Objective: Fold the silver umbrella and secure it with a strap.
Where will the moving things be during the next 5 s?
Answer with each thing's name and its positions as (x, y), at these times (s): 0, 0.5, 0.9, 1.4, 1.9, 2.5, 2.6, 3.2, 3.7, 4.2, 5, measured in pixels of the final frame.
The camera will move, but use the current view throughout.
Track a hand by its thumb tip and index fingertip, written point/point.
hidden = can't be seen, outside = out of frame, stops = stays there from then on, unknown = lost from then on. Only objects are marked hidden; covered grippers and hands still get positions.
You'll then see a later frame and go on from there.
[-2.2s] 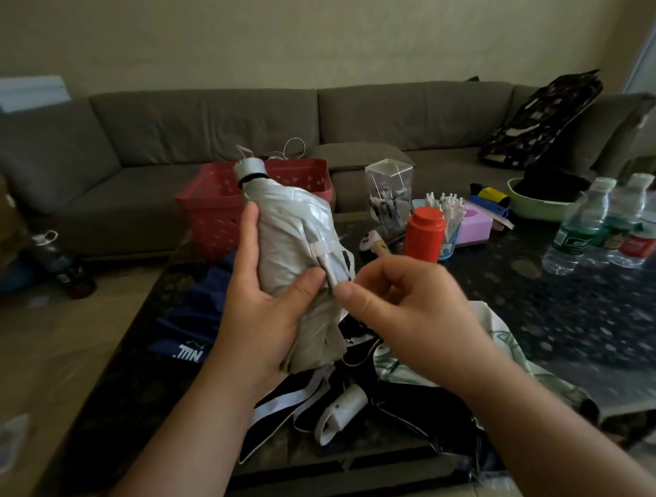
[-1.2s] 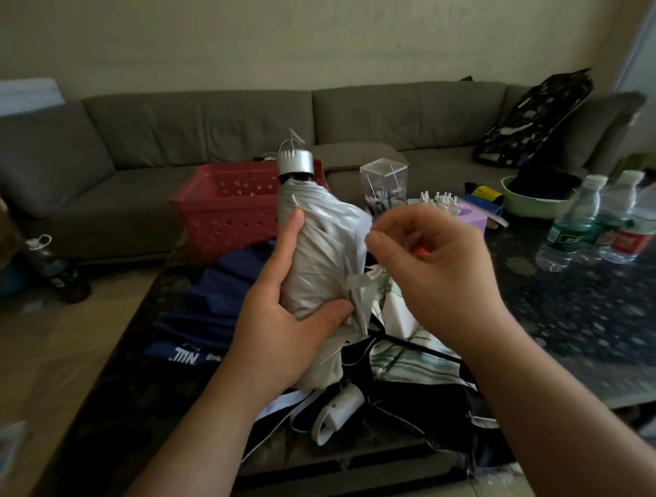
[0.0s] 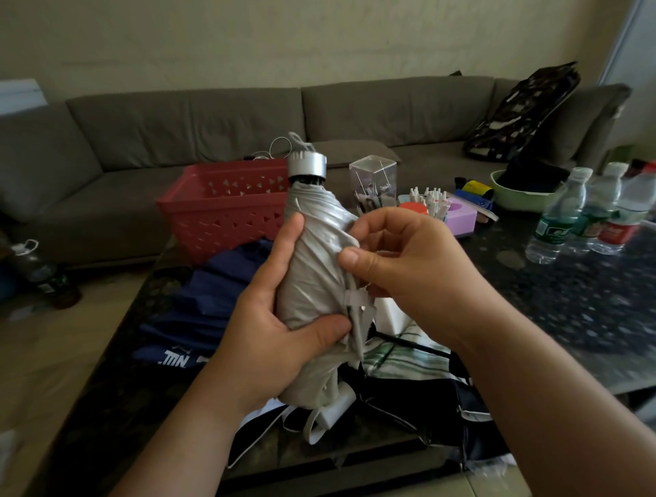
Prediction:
silver folding umbrella: (315, 282) (321, 297) (315, 296) (315, 296) (322, 297) (336, 320) (336, 320) (347, 305) (339, 289) (346, 297) (304, 279)
left hand: (348, 327)/(304, 216) (360, 333)/(309, 219) (348, 331)/(301, 218) (350, 333)/(308, 219) (359, 341)/(313, 219) (353, 367)/(338, 237) (367, 383)/(348, 246) (362, 334)/(334, 221) (352, 320)/(311, 214) (364, 343)/(323, 226) (325, 311)/(267, 210)
right hand: (336, 258)/(347, 245) (343, 252)/(344, 243) (335, 274)/(339, 271) (344, 268)/(336, 268) (339, 268)/(348, 273) (346, 278)/(325, 260) (338, 277)/(326, 257) (329, 265)/(343, 257) (374, 230)/(376, 212) (360, 239)/(369, 248) (365, 247)/(367, 270)

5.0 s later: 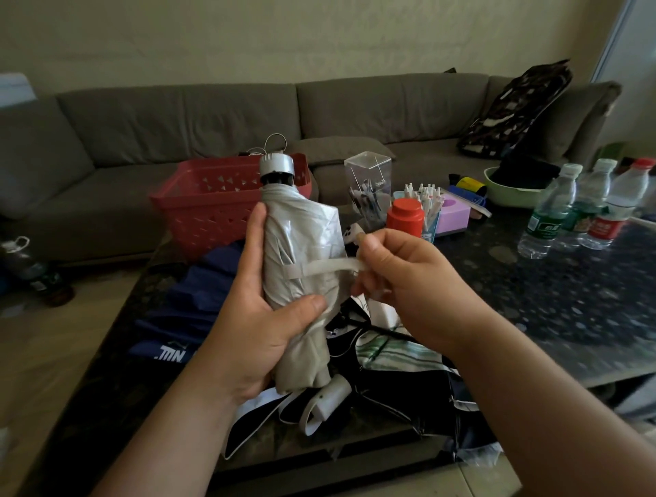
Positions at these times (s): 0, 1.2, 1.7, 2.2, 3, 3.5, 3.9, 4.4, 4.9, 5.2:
silver folding umbrella: (300, 272) (298, 272) (289, 267) (301, 279) (339, 305) (341, 300) (340, 296) (343, 299) (328, 276) (340, 287)
left hand: (321, 303)/(263, 203) (316, 306)/(268, 196) (316, 297)/(246, 196) (326, 297)/(267, 213) (374, 344)/(336, 226) (363, 311)/(317, 230) (360, 322)/(328, 232) (369, 332)/(343, 231) (356, 307)/(306, 214) (350, 318)/(323, 229)
right hand: (360, 240)/(362, 263) (332, 272)/(341, 294) (384, 252)/(388, 252) (371, 252)/(370, 242) (326, 290)/(315, 266) (317, 277)/(338, 263) (322, 277)/(335, 245) (325, 276)/(345, 246) (353, 239)/(364, 209) (350, 231)/(357, 242)

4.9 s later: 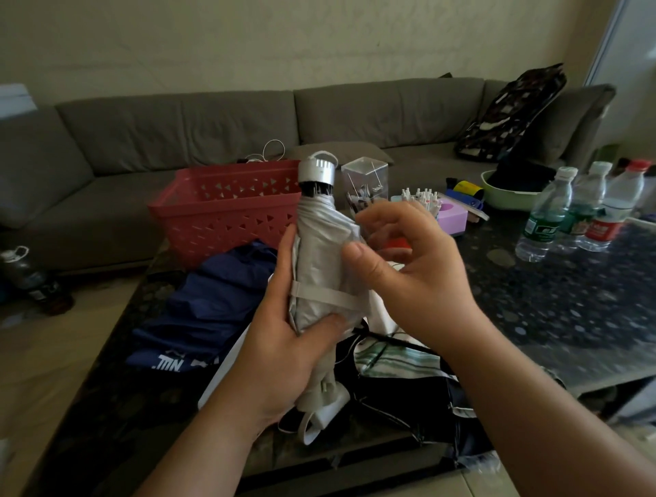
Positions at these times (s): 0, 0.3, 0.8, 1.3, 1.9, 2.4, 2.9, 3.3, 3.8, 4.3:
silver folding umbrella: (322, 285) (335, 295) (313, 281) (306, 286) (317, 297) (335, 290) (326, 289) (305, 273) (304, 275) (318, 289)
left hand: (351, 315)/(299, 224) (346, 326)/(317, 238) (340, 298)/(291, 224) (325, 317)/(287, 225) (341, 328)/(346, 279) (359, 304)/(332, 222) (341, 310)/(310, 222) (325, 292)/(277, 208) (319, 301)/(286, 212) (329, 317)/(308, 230)
right hand: (347, 248)/(358, 217) (344, 239)/(352, 250) (307, 301)/(324, 311) (341, 256)/(361, 275) (336, 267)/(306, 284) (340, 259)/(331, 279) (337, 260)/(340, 282) (357, 247)/(360, 270) (340, 251)/(337, 252) (323, 270)/(330, 220)

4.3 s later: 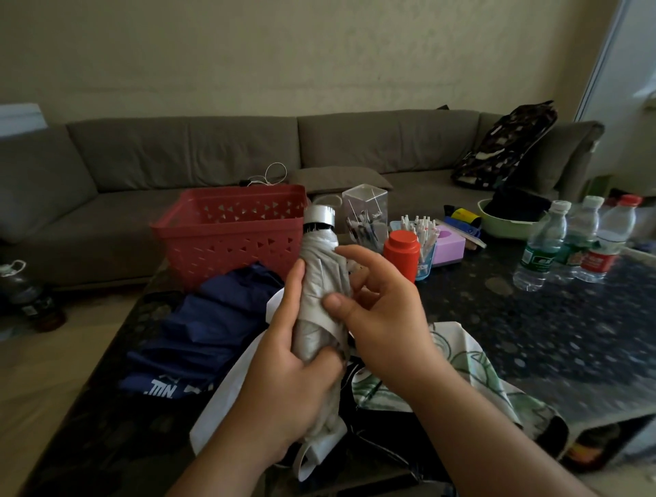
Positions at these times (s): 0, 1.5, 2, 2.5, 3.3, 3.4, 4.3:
silver folding umbrella: (319, 319) (321, 326) (277, 308) (248, 301) (260, 273) (261, 277) (323, 309)
left hand: (328, 347)/(311, 261) (342, 359)/(313, 262) (303, 304)/(258, 247) (273, 283)/(215, 252) (290, 285)/(225, 226) (290, 291)/(224, 226) (341, 340)/(316, 262)
right hand: (324, 299)/(332, 250) (343, 280)/(344, 272) (301, 357)/(307, 345) (293, 355)/(291, 358) (284, 338)/(303, 353) (281, 340)/(295, 356) (333, 278)/(344, 272)

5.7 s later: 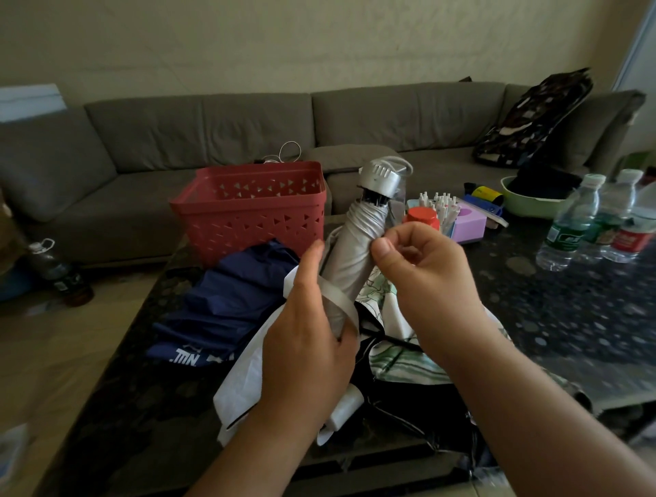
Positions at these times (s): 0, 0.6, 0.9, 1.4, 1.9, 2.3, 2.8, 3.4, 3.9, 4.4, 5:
silver folding umbrella: (345, 277) (358, 275) (361, 275) (371, 302) (373, 302) (366, 297) (366, 299) (356, 286) (353, 286) (348, 285) (346, 284)
left hand: (357, 315)/(322, 237) (337, 300)/(313, 269) (346, 314)/(333, 275) (388, 339)/(368, 309) (377, 322)/(381, 303) (377, 310)/(371, 286) (388, 304)/(397, 328) (379, 306)/(370, 278) (381, 308)/(359, 268) (374, 307)/(347, 271) (367, 311)/(336, 264)
right hand: (372, 242)/(379, 254) (371, 265)/(349, 251) (364, 267)/(347, 243) (392, 252)/(357, 243) (375, 264)/(374, 238) (367, 261)/(367, 238) (384, 241)/(362, 237) (393, 227)/(393, 231) (365, 231)/(370, 245) (351, 241)/(367, 241) (356, 231)/(375, 230)

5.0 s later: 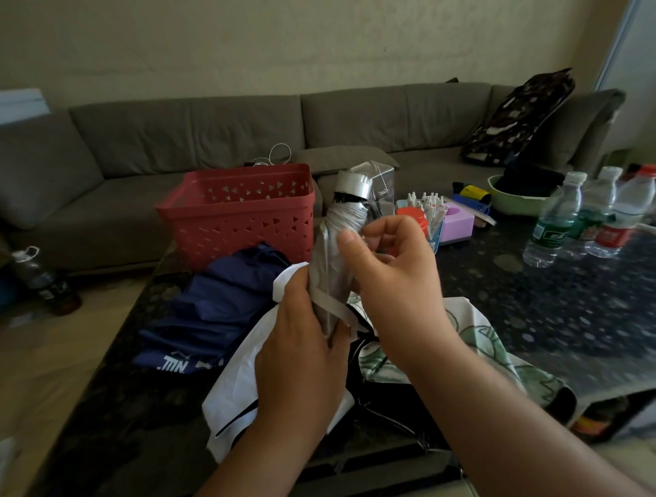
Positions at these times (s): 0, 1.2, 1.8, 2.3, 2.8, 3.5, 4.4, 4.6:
silver folding umbrella: (331, 287) (365, 306) (337, 304) (354, 310) (310, 272) (300, 272) (310, 274) (314, 281)
left hand: (353, 313)/(321, 267) (386, 330)/(363, 271) (349, 325)/(341, 264) (373, 315)/(369, 279) (342, 290)/(323, 266) (326, 302)/(279, 220) (341, 302)/(325, 235) (312, 267)/(311, 232)
right hand: (339, 233)/(359, 232) (352, 249)/(418, 173) (333, 253)/(320, 230) (335, 256)/(330, 243) (304, 280)/(328, 286) (331, 273)/(339, 284) (321, 275)/(330, 280) (320, 272)/(327, 279)

